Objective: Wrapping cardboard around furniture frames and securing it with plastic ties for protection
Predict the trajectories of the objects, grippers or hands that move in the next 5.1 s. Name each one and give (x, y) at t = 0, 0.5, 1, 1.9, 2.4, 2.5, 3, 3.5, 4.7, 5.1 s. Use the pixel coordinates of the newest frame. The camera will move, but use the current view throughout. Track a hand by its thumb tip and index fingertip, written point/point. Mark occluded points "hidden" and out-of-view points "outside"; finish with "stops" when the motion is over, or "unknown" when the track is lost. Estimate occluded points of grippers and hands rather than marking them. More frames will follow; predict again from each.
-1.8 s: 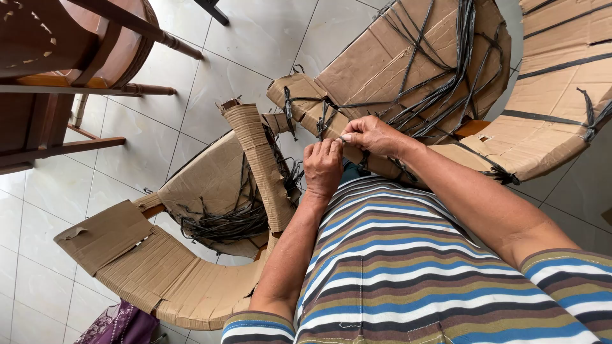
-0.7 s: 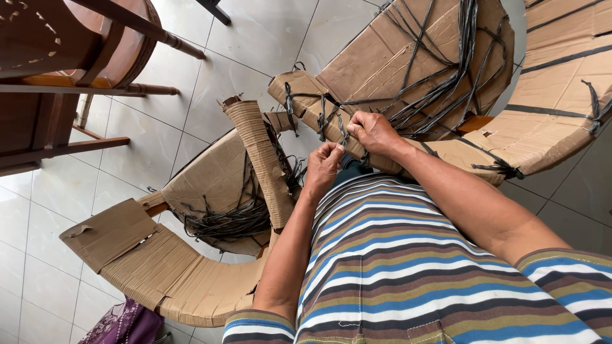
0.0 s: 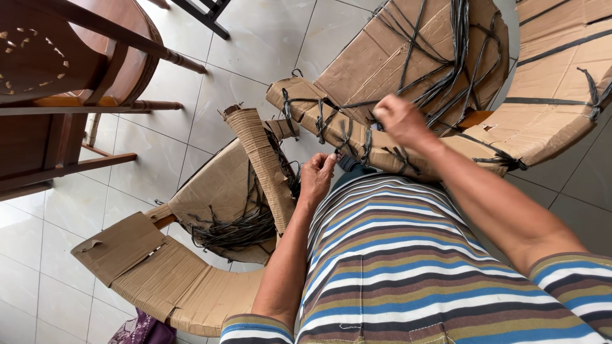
cardboard-wrapped armchair with many ties: (426, 78) (431, 83) (442, 83) (454, 80) (461, 72) stops
left hand: (332, 156)/(334, 163) (334, 154)/(329, 149) (356, 137)/(341, 144) (354, 137)/(329, 145) (350, 140)/(327, 149) (348, 140)/(326, 151) (351, 144)/(328, 154) (354, 143)/(332, 153) (348, 144)/(327, 153) (348, 144)/(328, 154)
right hand: (378, 112)/(377, 114) (586, 98)/outside (563, 110)/outside (593, 81)/outside (583, 85)/outside (584, 84)/outside stops

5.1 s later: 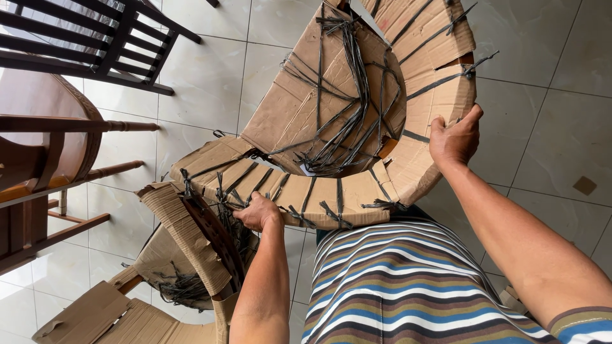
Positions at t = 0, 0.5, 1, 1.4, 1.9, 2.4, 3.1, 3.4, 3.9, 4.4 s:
black plastic tie: hidden hidden hidden hidden hidden hidden hidden (389, 78) (385, 69) (378, 148)
left hand: (255, 198)/(240, 209) (255, 198)/(240, 210) (255, 198)/(239, 209) (256, 198)/(240, 209) (257, 198)/(240, 208) (256, 197)/(240, 208) (255, 202)/(238, 213) (258, 200)/(239, 212) (253, 201)/(239, 214) (352, 160)/(343, 151)
right hand: (440, 121)/(468, 109) (440, 121)/(469, 109) (440, 121)/(468, 109) (440, 121)/(469, 109) (441, 121)/(469, 109) (440, 121)/(468, 109) (369, 115)/(363, 106) (378, 108)/(377, 102) (366, 94)/(366, 85) (382, 180)/(362, 177)

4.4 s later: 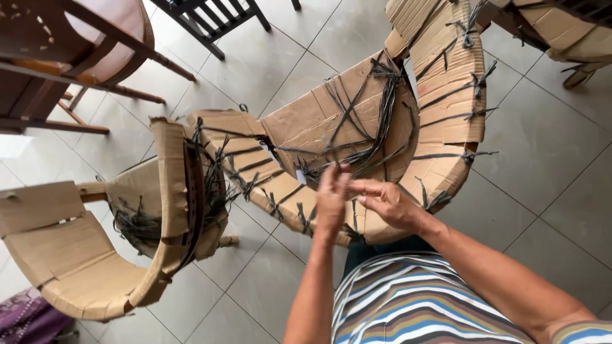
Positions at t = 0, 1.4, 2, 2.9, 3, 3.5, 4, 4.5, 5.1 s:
black plastic tie: (368, 174) (400, 237) (388, 252) (530, 216) (538, 228) (453, 195) (392, 173) (391, 167) (470, 180)
left hand: (343, 173)/(339, 163) (257, 211)/(270, 208) (384, 243)/(393, 244) (414, 192)/(412, 195) (418, 187)/(411, 182) (408, 176)/(399, 181) (408, 161)/(404, 177) (386, 155)/(394, 160) (422, 156)/(423, 165)
right hand: (358, 200)/(343, 190) (556, 252)/(546, 266) (400, 270)/(401, 238) (549, 230)/(540, 232) (548, 236)/(538, 236) (448, 196)/(445, 196) (428, 192)/(424, 195) (439, 171)/(432, 177) (488, 193)/(481, 199)

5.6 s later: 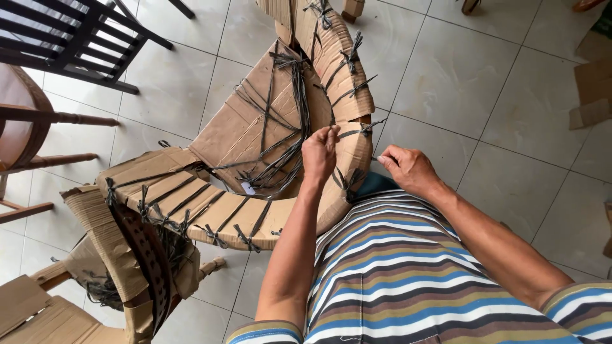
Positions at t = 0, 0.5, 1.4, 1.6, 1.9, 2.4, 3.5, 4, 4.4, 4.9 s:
black plastic tie: (371, 159) (373, 156) (375, 151) (375, 153) (362, 151) (359, 148) (360, 155) (373, 161) (364, 158) (369, 152)
left hand: (337, 128)/(342, 130) (374, 156)/(379, 148) (376, 155)/(374, 160) (367, 149)/(365, 155) (366, 145)/(362, 159) (360, 138)/(360, 152) (352, 162)/(348, 161) (359, 155)/(364, 157) (351, 146)/(357, 153) (370, 158)/(371, 152)
right hand: (382, 159)/(383, 162) (374, 158)/(378, 159) (383, 145)/(382, 146) (385, 148)/(386, 148) (366, 161)/(361, 139) (366, 159)/(363, 144) (374, 149)/(376, 152) (387, 161)/(386, 167) (392, 153)/(391, 160) (371, 144)/(374, 152)

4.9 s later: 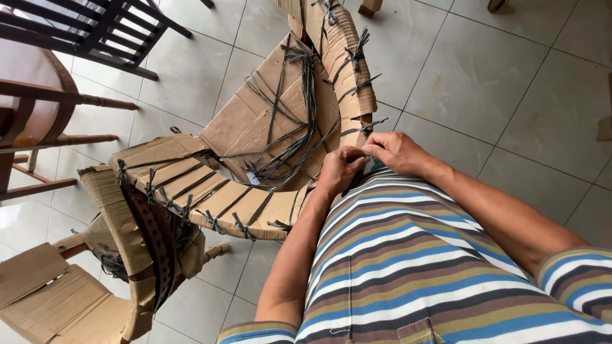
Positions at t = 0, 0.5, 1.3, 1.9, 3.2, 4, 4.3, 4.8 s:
black plastic tie: (365, 155) (351, 150) (354, 154) (351, 152) (354, 157) (359, 158) stops
left hand: (367, 160)/(368, 154) (365, 154)/(365, 156) (351, 147)/(352, 154) (355, 161)/(343, 143) (355, 162)/(351, 160) (347, 164)/(345, 163) (321, 185)/(318, 185) (318, 190)/(316, 195)
right hand: (367, 147)/(369, 155) (360, 149)/(352, 150) (355, 155)/(356, 153) (357, 151)/(356, 151) (358, 154)/(355, 155) (373, 155)/(373, 155) (390, 127)/(390, 122) (371, 114)/(381, 102)

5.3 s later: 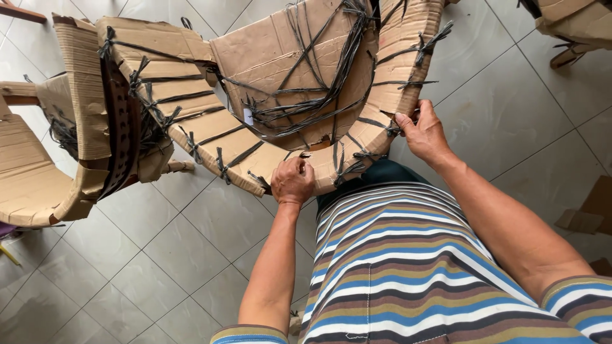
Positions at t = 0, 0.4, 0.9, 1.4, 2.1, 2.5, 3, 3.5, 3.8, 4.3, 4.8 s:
black plastic tie: hidden hidden hidden hidden (313, 126) (314, 121) (307, 116) (309, 150) (349, 150) (364, 144) (341, 179)
left hand: (308, 164)/(304, 168) (306, 165)/(302, 169) (307, 166)/(304, 169) (306, 165)/(303, 169) (304, 165)/(300, 166) (304, 163)/(300, 163) (304, 165)/(299, 163) (344, 164)/(342, 147) (338, 161)/(341, 171) (344, 173)/(344, 184) (324, 172)/(334, 164)
right hand: (399, 112)/(409, 106) (398, 114)/(409, 108) (405, 106)/(417, 101) (369, 91)/(365, 79) (350, 124)/(351, 122) (346, 116)/(346, 109) (316, 107)/(309, 113) (342, 163)/(336, 162) (357, 153)/(337, 142) (375, 111)/(366, 126) (347, 184)/(345, 194)

